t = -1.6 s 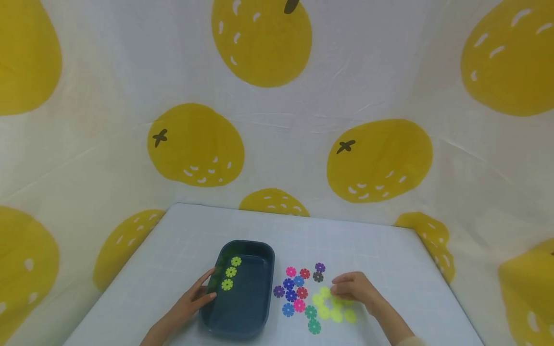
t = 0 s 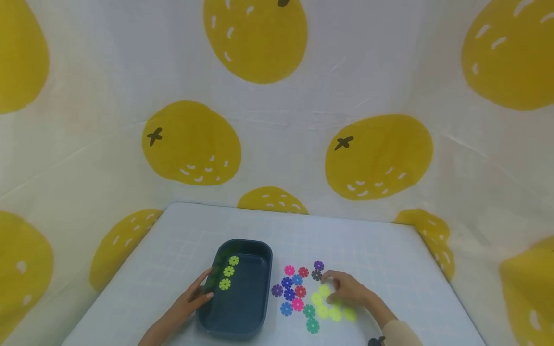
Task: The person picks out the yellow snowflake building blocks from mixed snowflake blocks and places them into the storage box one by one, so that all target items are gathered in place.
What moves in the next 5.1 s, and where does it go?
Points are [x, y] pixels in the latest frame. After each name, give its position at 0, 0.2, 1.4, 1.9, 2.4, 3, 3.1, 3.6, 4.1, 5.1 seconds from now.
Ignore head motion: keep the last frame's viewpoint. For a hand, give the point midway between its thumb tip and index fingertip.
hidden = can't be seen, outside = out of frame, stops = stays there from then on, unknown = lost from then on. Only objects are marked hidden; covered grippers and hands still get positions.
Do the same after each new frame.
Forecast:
yellow snowflake block: [324, 290] [324, 292] [313, 283] [294, 275] [277, 272] [260, 274] [257, 274] [241, 279] [228, 280] [226, 285]
right hand: [324, 295] [324, 296] [313, 285] [292, 279] [274, 274] [256, 277] [254, 277] [236, 281] [224, 282] [223, 286]

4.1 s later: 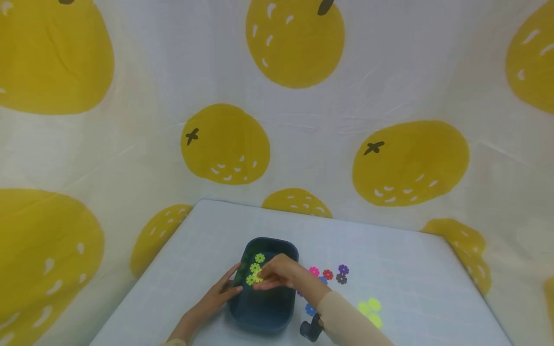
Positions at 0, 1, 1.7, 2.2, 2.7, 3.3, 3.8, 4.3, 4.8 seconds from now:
yellow snowflake block: [257, 276] [254, 280] [252, 283] [251, 288] [251, 289] [248, 287] [248, 287] stops
right hand: [253, 278] [251, 282] [250, 285] [250, 289] [252, 290] [248, 288] [249, 291] [251, 292] [255, 279]

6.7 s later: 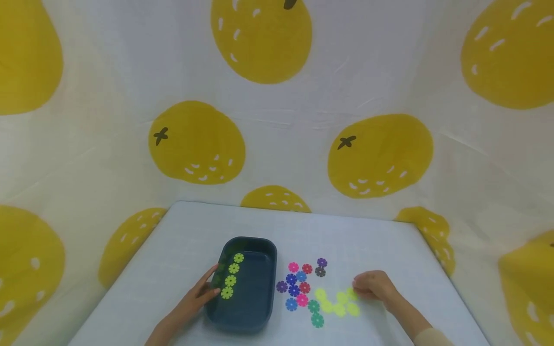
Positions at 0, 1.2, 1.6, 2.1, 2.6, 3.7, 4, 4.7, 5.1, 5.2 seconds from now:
yellow snowflake block: [351, 294] [351, 294] [351, 294] [353, 296] [358, 293] [340, 284] [326, 285] [303, 285] [296, 289] [295, 289]
right hand: [355, 285] [354, 295] [353, 297] [355, 300] [358, 301] [342, 288] [328, 287] [301, 287] [293, 290] [292, 290]

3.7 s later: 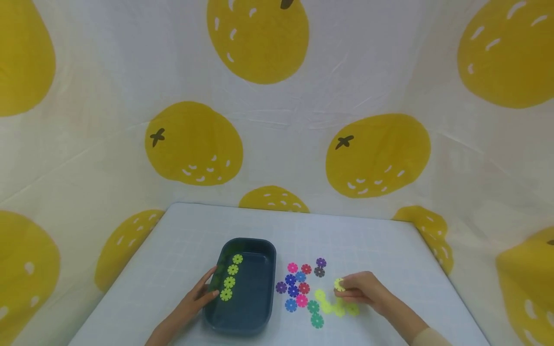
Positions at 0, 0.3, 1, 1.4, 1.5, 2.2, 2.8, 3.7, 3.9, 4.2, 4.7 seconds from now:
yellow snowflake block: [339, 284] [326, 285] [302, 286] [296, 290] [295, 290] [284, 290] [277, 287] [260, 290] [258, 291] [253, 291] [243, 290]
right hand: [342, 288] [328, 288] [301, 288] [293, 291] [292, 291] [281, 293] [273, 289] [257, 291] [254, 292] [249, 293] [239, 291]

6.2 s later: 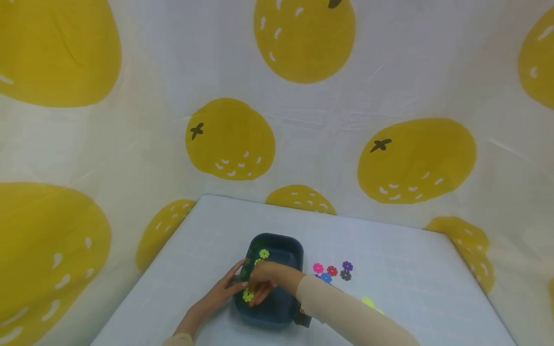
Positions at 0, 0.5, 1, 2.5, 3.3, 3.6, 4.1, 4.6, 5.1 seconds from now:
right hand: [247, 296] [251, 294] [252, 295] [345, 281] [374, 301] [374, 304] [369, 304] stops

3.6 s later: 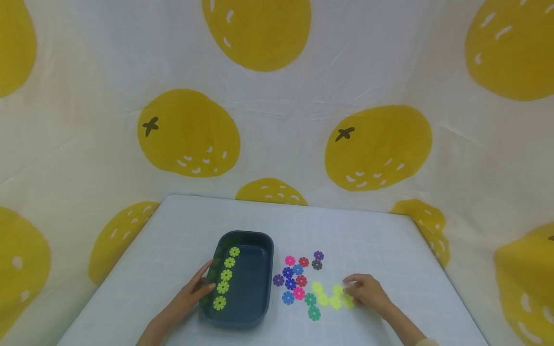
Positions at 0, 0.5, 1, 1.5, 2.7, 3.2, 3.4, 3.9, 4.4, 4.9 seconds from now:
yellow snowflake block: [338, 290] [338, 290] [338, 290] [338, 290] [344, 291] [343, 287] [342, 282] [340, 275] [339, 271] [331, 268]
right hand: [345, 291] [341, 292] [338, 294] [339, 295] [343, 300] [345, 292] [346, 287] [341, 279] [340, 273] [332, 269]

